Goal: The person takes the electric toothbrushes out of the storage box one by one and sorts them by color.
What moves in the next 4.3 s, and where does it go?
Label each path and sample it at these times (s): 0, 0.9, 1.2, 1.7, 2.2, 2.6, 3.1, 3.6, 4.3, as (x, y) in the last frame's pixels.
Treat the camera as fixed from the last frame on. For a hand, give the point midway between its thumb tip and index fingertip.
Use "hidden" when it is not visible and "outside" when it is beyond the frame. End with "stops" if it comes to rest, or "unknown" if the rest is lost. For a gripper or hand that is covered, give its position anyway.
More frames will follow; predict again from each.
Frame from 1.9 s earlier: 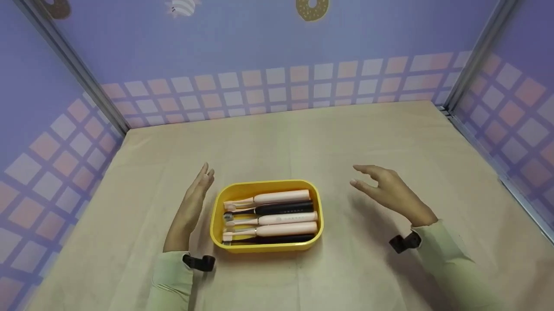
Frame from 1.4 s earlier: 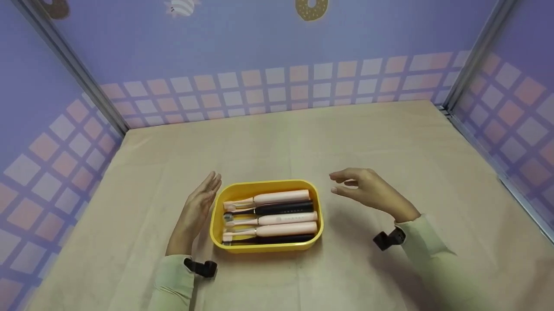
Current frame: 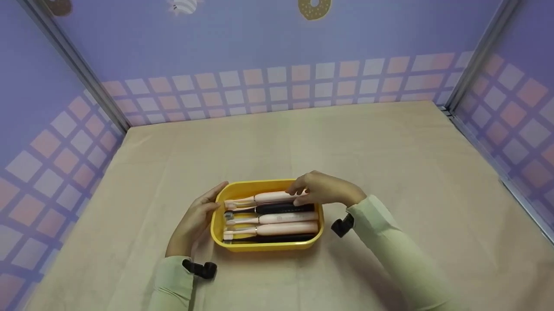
black electric toothbrush: (273, 209) (273, 209) (271, 209) (273, 209) (273, 209) (274, 209) (272, 206) (271, 204) (273, 192)
right hand: (288, 196) (280, 206) (283, 206) (288, 206) (289, 207) (290, 207) (287, 205) (286, 201) (284, 193)

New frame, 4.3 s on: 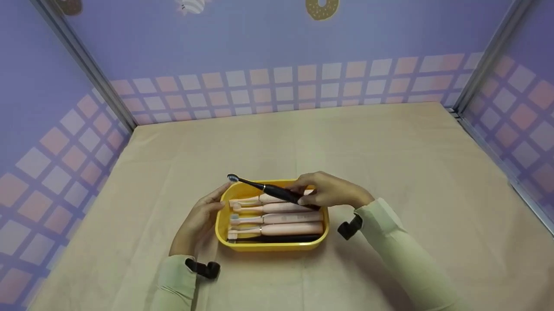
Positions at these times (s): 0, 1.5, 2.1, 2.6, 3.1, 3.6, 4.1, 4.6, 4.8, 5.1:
black electric toothbrush: (278, 192) (304, 156) (312, 149) (318, 146) (319, 145) (316, 145) (315, 147) stops
right hand: (289, 194) (307, 164) (312, 156) (317, 153) (318, 152) (313, 151) (312, 153) stops

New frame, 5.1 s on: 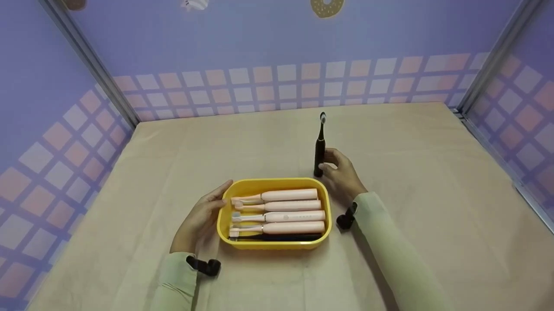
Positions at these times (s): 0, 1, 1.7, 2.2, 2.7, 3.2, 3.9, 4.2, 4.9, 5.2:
right hand: (316, 156) (320, 155) (332, 150) (332, 148) (316, 157) (299, 186) (289, 205) (286, 207) (286, 213) (287, 212)

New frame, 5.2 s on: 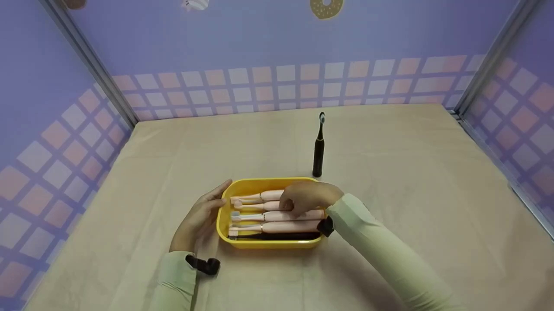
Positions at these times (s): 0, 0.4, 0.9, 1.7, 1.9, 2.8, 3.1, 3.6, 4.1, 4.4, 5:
pale pink electric toothbrush: (279, 216) (279, 216) (278, 216) (278, 216) (279, 216) (279, 216) (278, 215) (277, 209) (276, 199) (281, 191) (299, 167)
right hand: (286, 212) (293, 209) (291, 212) (290, 213) (292, 212) (293, 211) (292, 212) (284, 206) (284, 198) (288, 192) (305, 171)

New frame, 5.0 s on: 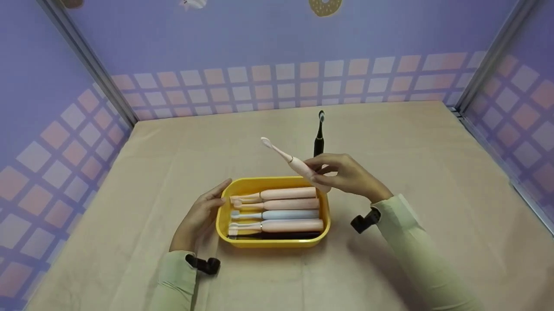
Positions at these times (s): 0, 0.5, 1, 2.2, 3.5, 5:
pale pink electric toothbrush: (299, 166) (319, 153) (341, 144) (377, 140) (389, 140) (390, 141)
right hand: (304, 170) (323, 160) (340, 148) (374, 144) (385, 144) (385, 144)

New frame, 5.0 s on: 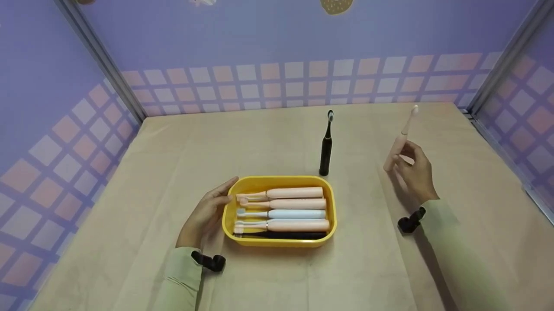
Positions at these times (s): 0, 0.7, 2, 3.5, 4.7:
right hand: (395, 146) (405, 143) (337, 156) (290, 215) (293, 224)

